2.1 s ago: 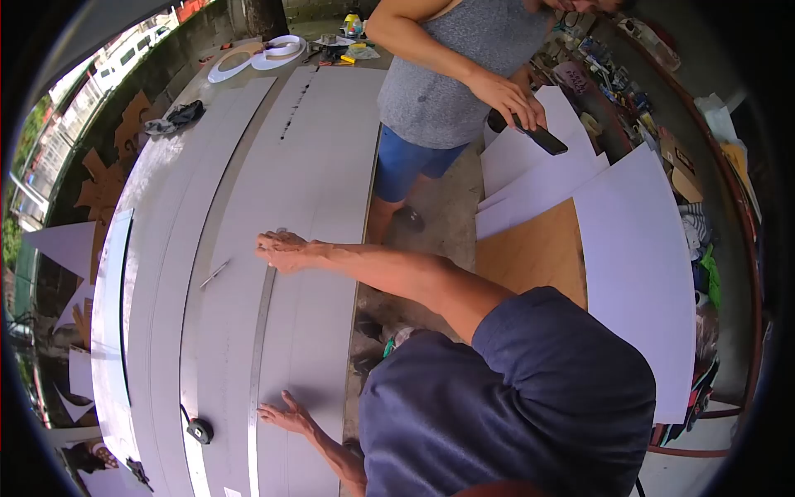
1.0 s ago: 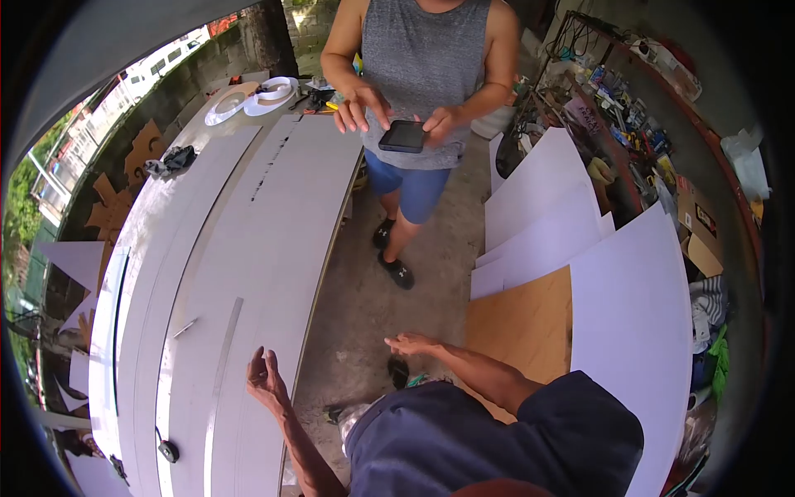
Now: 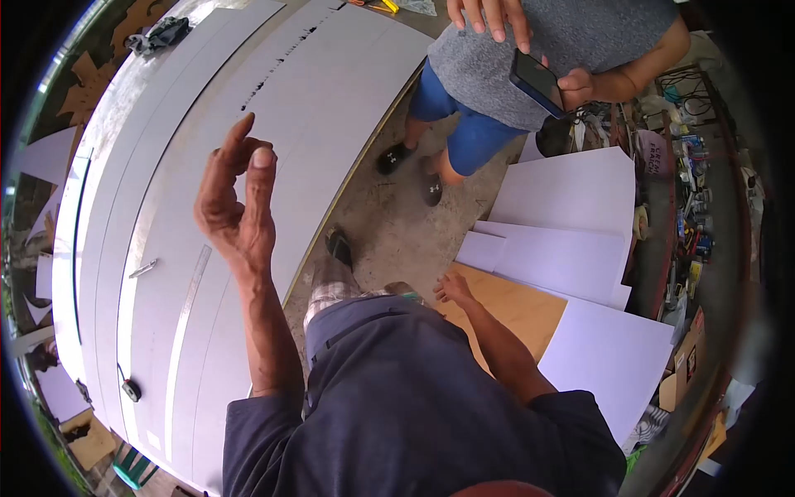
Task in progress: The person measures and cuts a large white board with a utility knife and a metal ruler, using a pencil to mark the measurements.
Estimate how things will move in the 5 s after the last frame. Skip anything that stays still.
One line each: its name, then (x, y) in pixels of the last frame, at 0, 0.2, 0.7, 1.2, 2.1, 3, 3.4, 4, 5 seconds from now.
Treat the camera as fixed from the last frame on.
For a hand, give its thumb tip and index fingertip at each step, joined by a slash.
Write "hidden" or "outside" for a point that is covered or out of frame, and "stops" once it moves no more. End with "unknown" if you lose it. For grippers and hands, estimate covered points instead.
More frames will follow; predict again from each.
large grey-white board: (230, 255) (230, 255) (230, 255) (230, 255) (264, 132) (283, 133) (270, 153) (294, 123) (336, 83)
left hand: (264, 154)/(245, 123) (275, 164)/(253, 155) (269, 165)/(246, 161) (262, 169)/(241, 163) (261, 166)/(242, 159) (281, 200)/(275, 211) (331, 203)/(341, 226) (358, 137)/(361, 142) (378, 116)/(390, 113)
right hand: (441, 275)/(437, 278) (425, 205)/(421, 208) (391, 54)/(351, 78) (332, 51)/(314, 70) (399, 40)/(406, 34) (396, 38)/(404, 41) (394, 39)/(402, 40) (397, 40)/(402, 43) (338, 34)/(322, 31)

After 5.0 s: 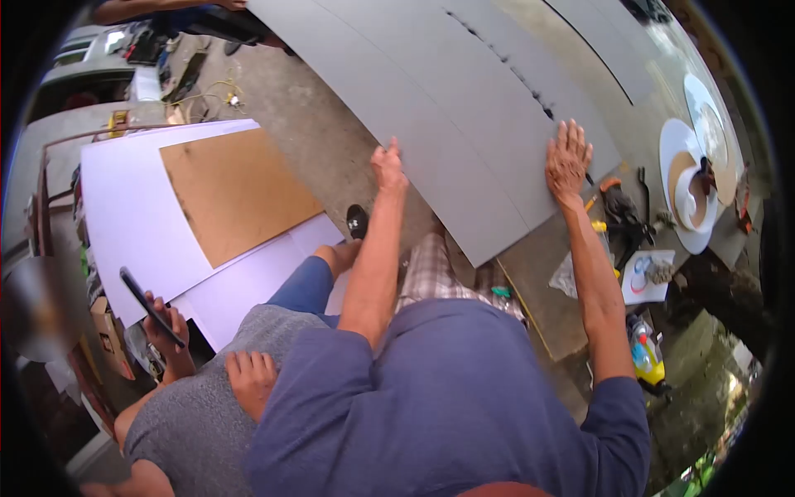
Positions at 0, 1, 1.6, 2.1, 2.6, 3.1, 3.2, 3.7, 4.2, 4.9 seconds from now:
large grey-white board: (435, 87) (412, 61) (430, 42) (431, 21) (439, 72) (439, 72) (439, 72) (439, 72) (439, 72) (421, 66)
left hand: (393, 134)/(393, 149) (389, 139)/(392, 147) (396, 149)/(400, 155) (405, 180)/(382, 180) (543, 174)/(532, 150) (531, 175)/(536, 173) (530, 177)/(535, 173) (532, 195)/(524, 177) (524, 209)/(523, 202) (405, 165)/(405, 170)
right hand: (553, 142)/(564, 122) (572, 128)/(587, 112) (581, 141)/(591, 119) (573, 140)/(587, 124) (592, 188)/(540, 152) (613, 204)/(534, 163) unknown

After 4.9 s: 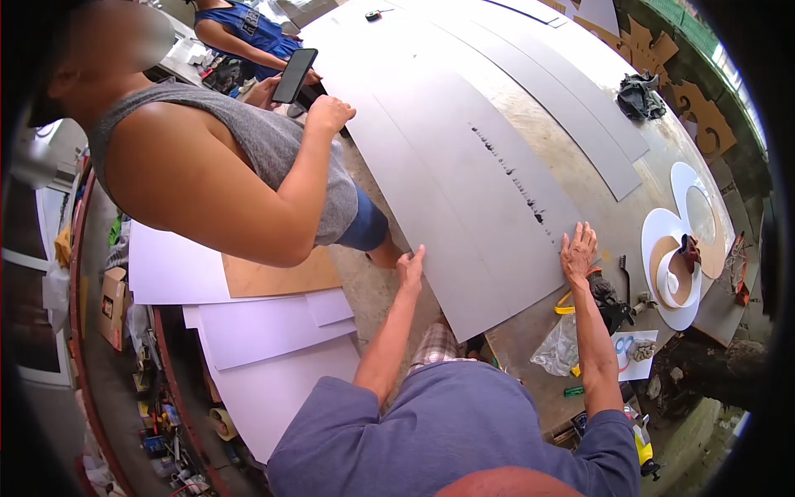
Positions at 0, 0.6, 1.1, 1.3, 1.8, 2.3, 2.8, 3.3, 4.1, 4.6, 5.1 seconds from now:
large grey-white board: (447, 168) (445, 167) (461, 150) (447, 162) (467, 214) (468, 224) (463, 232) (461, 236) (415, 166) (422, 164) (461, 196)
left hand: (423, 247)/(421, 252) (420, 246)/(421, 250) (414, 232)/(415, 235) (413, 234)/(414, 235) (418, 244)/(415, 244) (409, 252)/(407, 254) (403, 254)/(399, 253) (405, 254)/(404, 259) (400, 250)/(403, 252) stops
right hand: (567, 236)/(581, 223) (564, 240)/(577, 226) (562, 243)/(578, 228) (561, 243)/(578, 228) (557, 245)/(573, 232) (547, 253)/(564, 239) (540, 258)/(559, 242) (544, 256)/(561, 241) (545, 258)/(563, 241) (546, 259)/(564, 242) (557, 272)/(568, 263)

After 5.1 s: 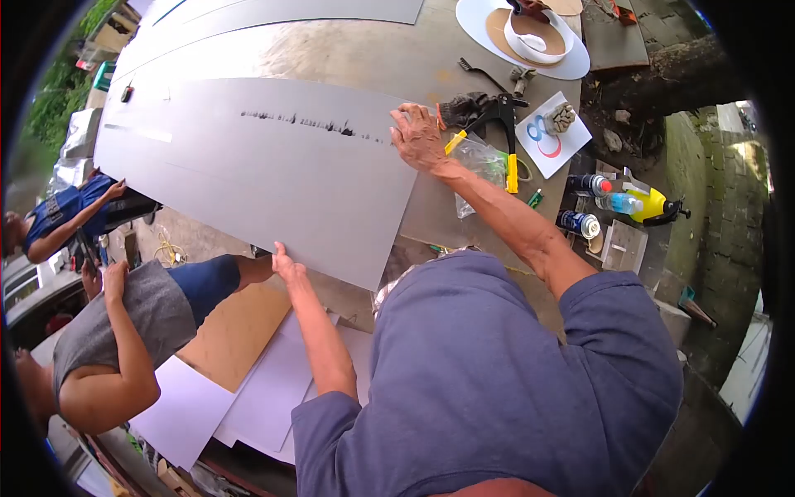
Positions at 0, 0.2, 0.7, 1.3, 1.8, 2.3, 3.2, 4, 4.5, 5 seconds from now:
large grey-white board: (255, 162) (253, 160) (231, 159) stops
grey work glove with orange cuff: (462, 109) (462, 109) (457, 94) (454, 101) (403, 92) (428, 98) (413, 113) (389, 161) (418, 151) (437, 142)
left hand: (276, 239)/(280, 238) (269, 248)/(268, 252) (354, 175)/(356, 171) (447, 84)/(441, 97) (399, 72)/(399, 76) (430, 133)/(428, 106) (354, 118)/(370, 119) (340, 139)/(353, 141) (385, 131)/(385, 136) (430, 117)/(427, 124)
right hand: (396, 130)/(399, 113) (442, 135)/(447, 132) (454, 92)/(454, 95) (459, 83)/(454, 90) (442, 84)/(437, 61) (431, 60)/(437, 52) (456, 81)/(446, 70) (433, 168)/(423, 170) (429, 144)/(426, 129) (433, 117)/(433, 107)

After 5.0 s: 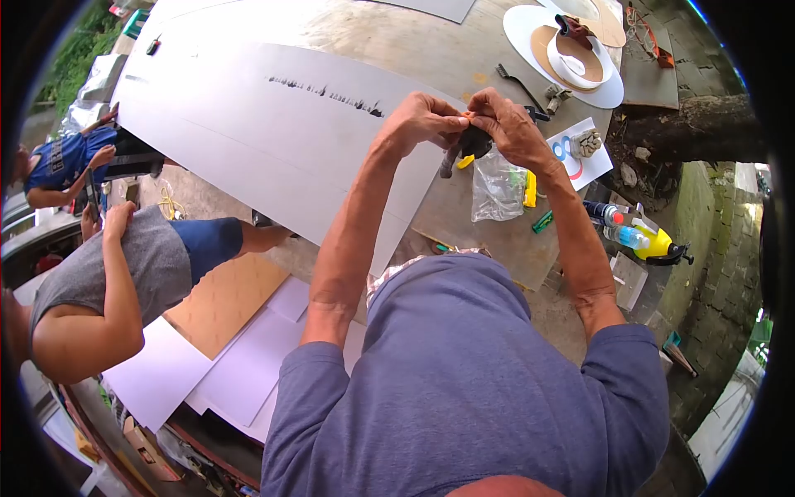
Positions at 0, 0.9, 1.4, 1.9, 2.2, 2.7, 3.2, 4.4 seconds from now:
grey work glove with orange cuff: (470, 142) (488, 135) (473, 128) (460, 112) (467, 115) (464, 140) (468, 161) (461, 122)
left hand: (470, 116)/(464, 122) (488, 101)/(479, 118) (475, 144)/(456, 130) (468, 125)/(462, 109) (462, 121)/(460, 115) (463, 126)/(463, 121) (464, 134)/(460, 133) (451, 159)/(443, 153)
right hand: (474, 116)/(475, 106) (494, 117)/(492, 103) (493, 123)/(484, 114) (471, 132)/(474, 106) (473, 141)/(475, 112) (469, 157)/(466, 144) (472, 171)/(468, 167) (453, 130)/(453, 125)

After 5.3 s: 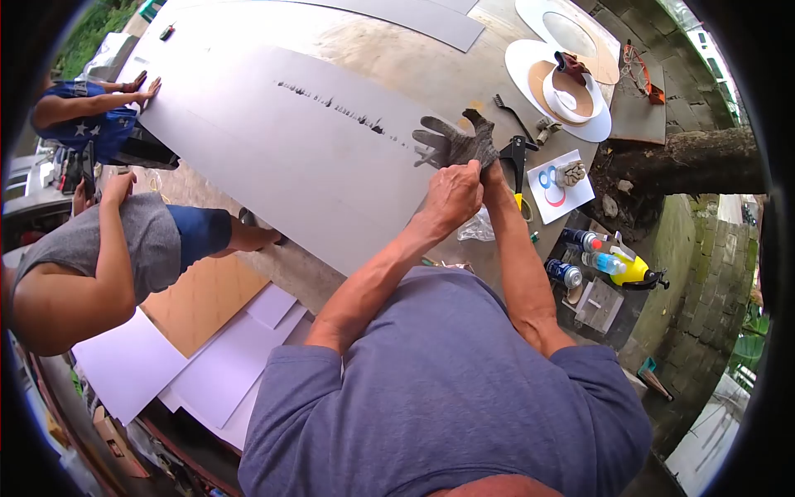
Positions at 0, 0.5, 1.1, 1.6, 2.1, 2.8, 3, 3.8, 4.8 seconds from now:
grey work glove with orange cuff: (457, 143) (463, 154) (471, 158) (476, 156) (471, 159) (460, 154) (460, 154) (478, 132) (420, 115)
left hand: (478, 183)/(470, 178) (434, 153)/(428, 145) (412, 149)/(413, 146) (414, 147)/(414, 146) (404, 142)/(404, 139) (442, 173)/(443, 181) (451, 177)/(448, 188) (468, 197)/(464, 207) (436, 157)/(430, 142)
right hand: (483, 131)/(449, 127) (482, 129)/(444, 123) (495, 139)/(473, 130) (499, 147)/(477, 139) (497, 148)/(472, 140) (489, 147)/(462, 139) (486, 150)/(460, 143) (505, 129)/(478, 107) (434, 105)/(411, 79)

